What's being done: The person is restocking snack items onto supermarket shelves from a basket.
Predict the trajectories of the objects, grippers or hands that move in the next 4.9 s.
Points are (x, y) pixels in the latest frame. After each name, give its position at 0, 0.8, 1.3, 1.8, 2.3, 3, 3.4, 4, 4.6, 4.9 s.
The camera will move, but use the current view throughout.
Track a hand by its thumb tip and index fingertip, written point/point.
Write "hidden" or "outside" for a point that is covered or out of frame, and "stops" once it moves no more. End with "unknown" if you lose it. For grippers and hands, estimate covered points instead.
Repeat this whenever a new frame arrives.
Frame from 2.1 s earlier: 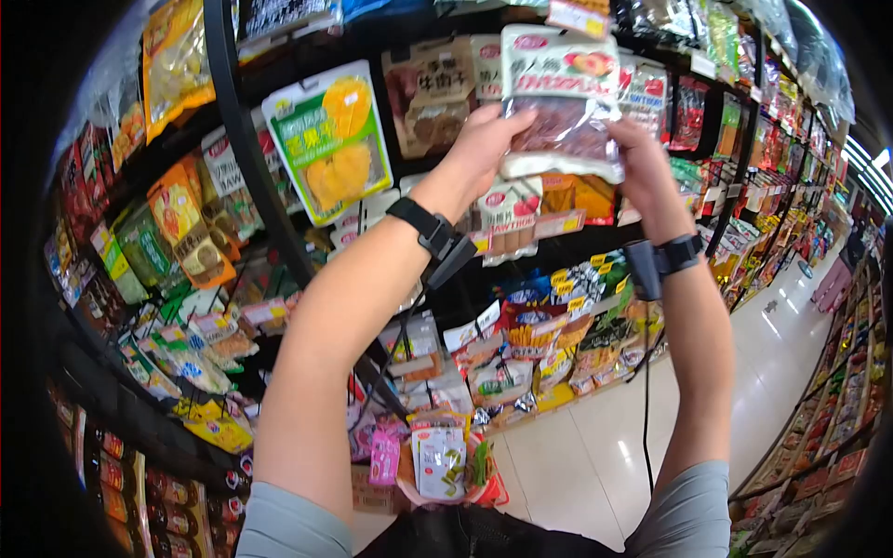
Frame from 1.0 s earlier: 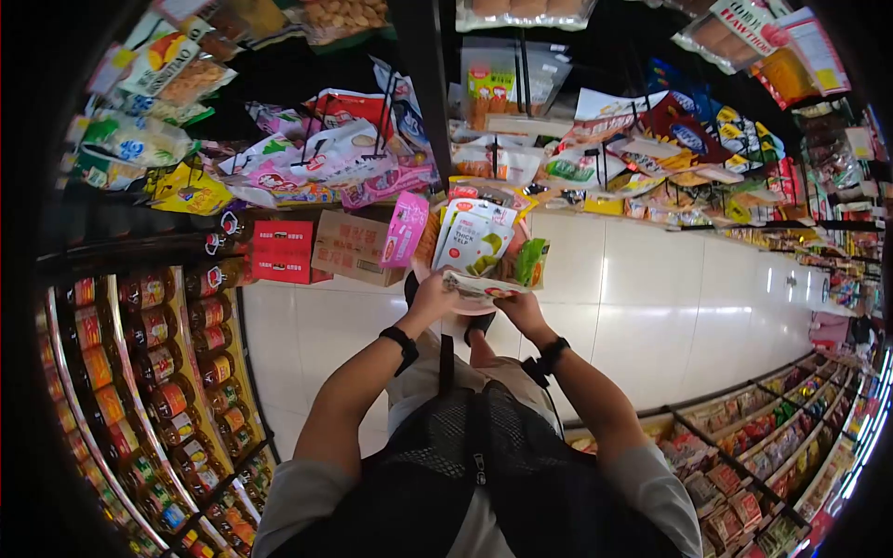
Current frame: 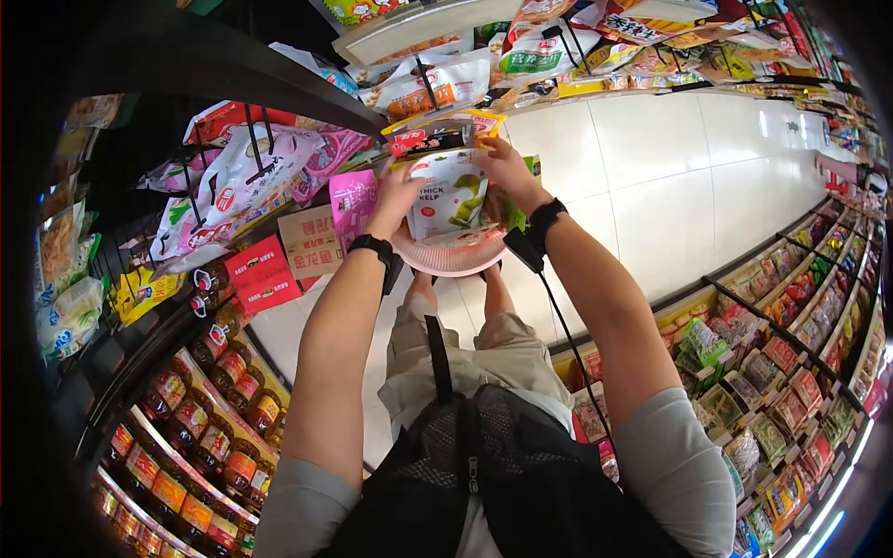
white and clear dried plum packet: (455, 255) (458, 274) (458, 274) (458, 274) (458, 274) (458, 274) (458, 274) hidden hidden hidden
white thick kelp packet: (449, 197) (454, 223) (454, 223) (454, 223) hidden hidden hidden hidden hidden hidden
green snack packet with yellow top: hidden (435, 173) (441, 205) (444, 195) (452, 252) (452, 252) (452, 252) hidden hidden hidden
clear spicy strip packet with red-black header: (433, 141) (433, 141) (433, 141) (433, 141) (446, 229) (562, 322) (626, 388) (742, 303) (816, 261) (837, 223)
left hand: (424, 180)/(419, 164) (415, 177)/(404, 171) (410, 210)/(408, 199) (417, 172)/(411, 167) (419, 249)/(417, 231) (509, 327)/(512, 299) (584, 375)/(585, 348) (716, 317)/(712, 299) (806, 268)/(799, 260) (829, 224)/(824, 221)
right hand: (477, 159)/(478, 147) (457, 177)/(461, 157) (460, 193)/(460, 184) (454, 169)/(465, 157) (475, 234)/(461, 225) (593, 295)/(588, 289) (668, 366)/(662, 366) (726, 321)/(719, 316) (802, 274)/(801, 271) (829, 235)/(827, 232)

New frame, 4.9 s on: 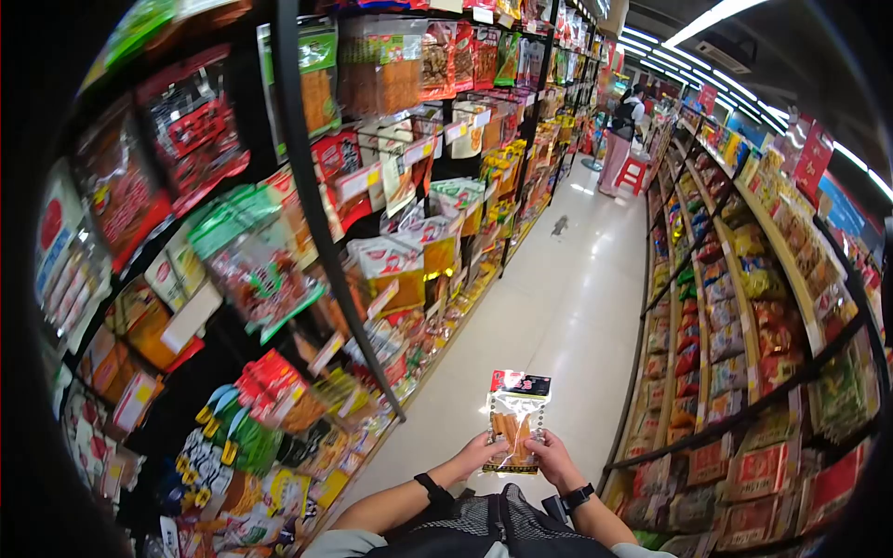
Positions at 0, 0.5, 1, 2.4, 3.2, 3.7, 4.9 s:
clear spicy strip packet with red-black header: (515, 423) (560, 316) (586, 233) (597, 155) (596, 128) (581, 128) (583, 144)
left hand: (506, 442)/(510, 437) (551, 324)/(553, 332) (583, 236)/(585, 242) (599, 159)/(598, 163) (597, 131)/(596, 134) (588, 130)/(586, 133) (587, 146)/(583, 147)
right hand: (527, 442)/(528, 436) (570, 331)/(566, 331) (594, 244)/(592, 245) (603, 158)/(602, 159) (601, 131)/(601, 132) (586, 132)/(584, 132) (585, 140)/(585, 143)

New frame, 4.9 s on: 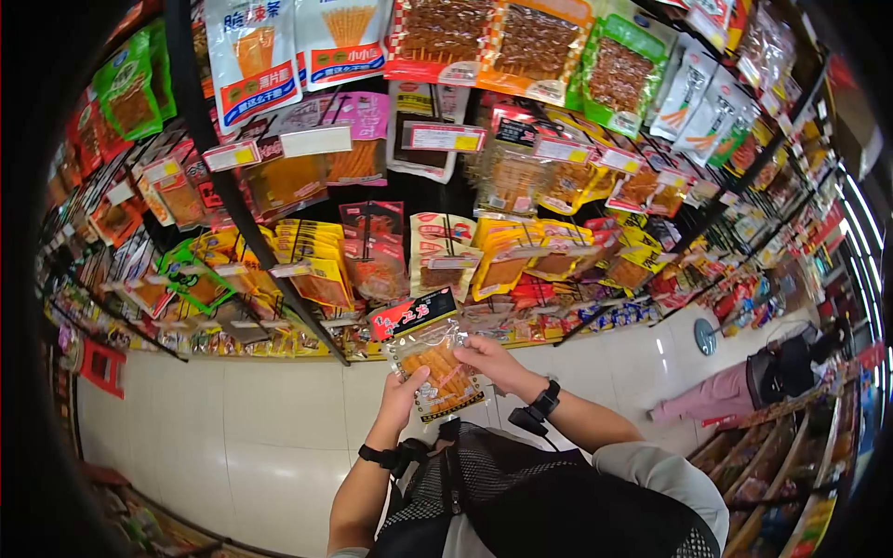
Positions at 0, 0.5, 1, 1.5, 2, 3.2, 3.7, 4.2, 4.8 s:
clear spicy strip packet with red-black header: (430, 357) (446, 328) (502, 290) (499, 293) (497, 263) (523, 286) (520, 262) (504, 282) (504, 284)
left hand: (427, 370)/(431, 362) (420, 326)/(432, 343) (472, 257)/(481, 254) (473, 265)/(486, 261) (522, 286)/(519, 270) (545, 312)/(553, 288) (533, 297)/(534, 264) (482, 259)/(493, 253) (474, 264)/(481, 255)
right hand: (458, 353)/(457, 358) (476, 304)/(465, 309) (530, 278)/(518, 278) (537, 281)/(545, 258) (540, 267)/(510, 255) (562, 266)/(532, 260) (544, 266)/(528, 248) (539, 264)/(556, 241) (540, 274)/(538, 274)

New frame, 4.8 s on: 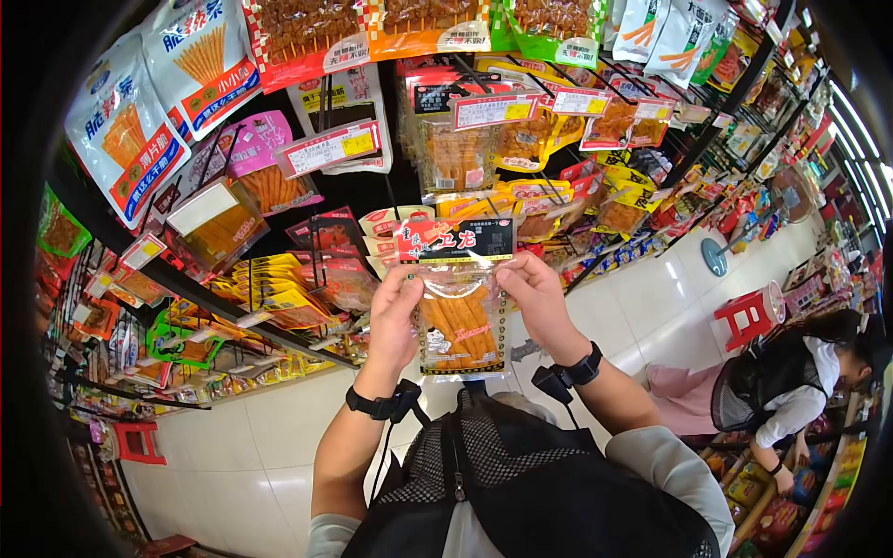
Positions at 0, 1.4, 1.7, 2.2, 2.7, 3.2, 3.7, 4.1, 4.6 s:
clear spicy strip packet with red-black header: (459, 297) (477, 270) (497, 296) (490, 349) (490, 317) (486, 287) (470, 227) (482, 190) (480, 187)
clear spicy strip packet with red-black header: (456, 144) (488, 215) (488, 231) (487, 243) (487, 235) (506, 225) (494, 160) (490, 143) (487, 123)
left hand: (417, 282)/(424, 268) (433, 241)/(441, 245) (488, 284)/(490, 285) (458, 295)/(475, 297) (475, 268)/(486, 258) (459, 243)/(468, 243) (441, 187)/(445, 196) (440, 154)/(448, 152) (440, 156)/(445, 154)
right hand: (501, 274)/(499, 273) (534, 202)/(515, 202) (500, 256)/(495, 254) (484, 299)/(470, 262) (491, 273)/(485, 241) (524, 203)/(518, 187) (514, 155)/(506, 145) (503, 126)/(497, 108) (500, 117)/(495, 107)

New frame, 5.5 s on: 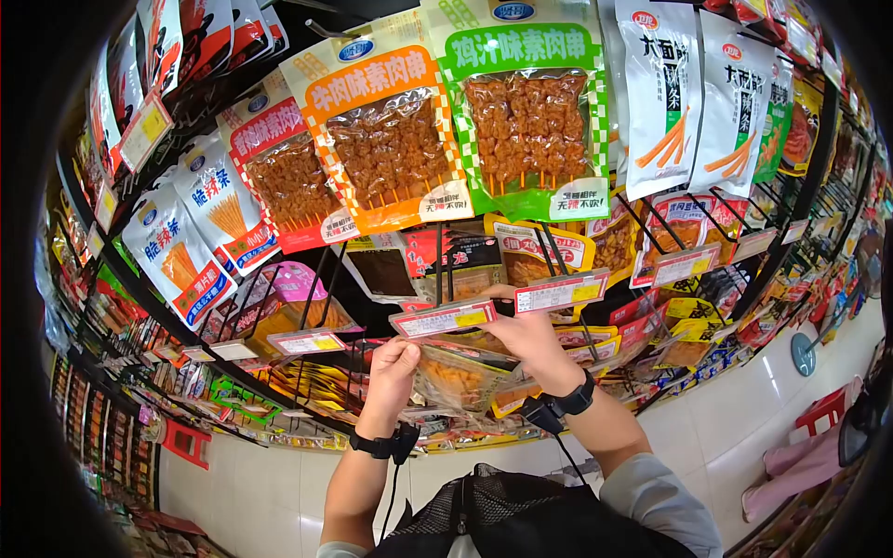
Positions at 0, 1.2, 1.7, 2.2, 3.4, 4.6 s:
clear spicy strip packet with red-black header: (458, 375) (440, 373) (448, 368) (455, 364) (465, 359) (458, 331)
clear spicy strip packet with red-black header: (460, 314) (453, 287) stops
left hand: (412, 348)/(426, 342) (396, 357)/(405, 355) (421, 330)/(404, 316) (440, 322)/(418, 310) (435, 312)/(411, 299) (435, 330)/(440, 322)
right hand: (477, 321)/(474, 300) (495, 340)/(498, 315) (463, 329)/(457, 316) (471, 323)/(463, 305) (466, 320)/(460, 303) (484, 323)/(481, 315)

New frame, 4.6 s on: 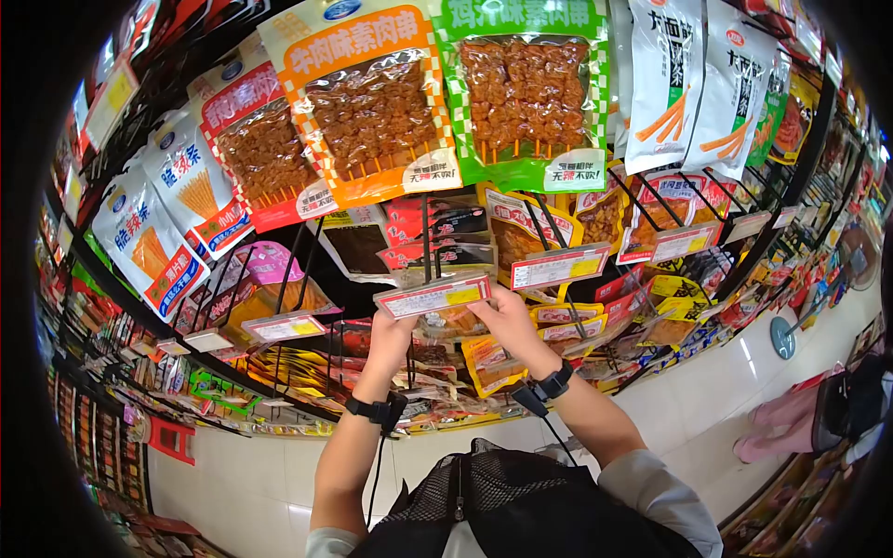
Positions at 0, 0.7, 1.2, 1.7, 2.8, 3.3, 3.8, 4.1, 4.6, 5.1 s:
white Weilong spicy strip pouch: (664, 78) (664, 78) (664, 78) (664, 78) (697, 77) (795, 104) (654, 354) (390, 460) (255, 525) (185, 499)
left hand: (418, 309)/(423, 301) (419, 326)/(416, 335) (426, 363)/(422, 355) (676, 312)/(667, 262) (717, 129)/(701, 117) (838, 163)/(814, 128) (610, 453)/(614, 416) (406, 502)/(404, 479) (266, 540)/(270, 530) (193, 510)/(195, 505)
right hand: (471, 301)/(467, 291) (475, 320)/(472, 311) (565, 378)/(564, 366) (718, 220)/(708, 203) (728, 122)/(717, 106) (824, 159)/(808, 134) (654, 403)/(644, 359) (429, 478)/(417, 463) (270, 524)/(268, 521) (193, 494)/(193, 495)

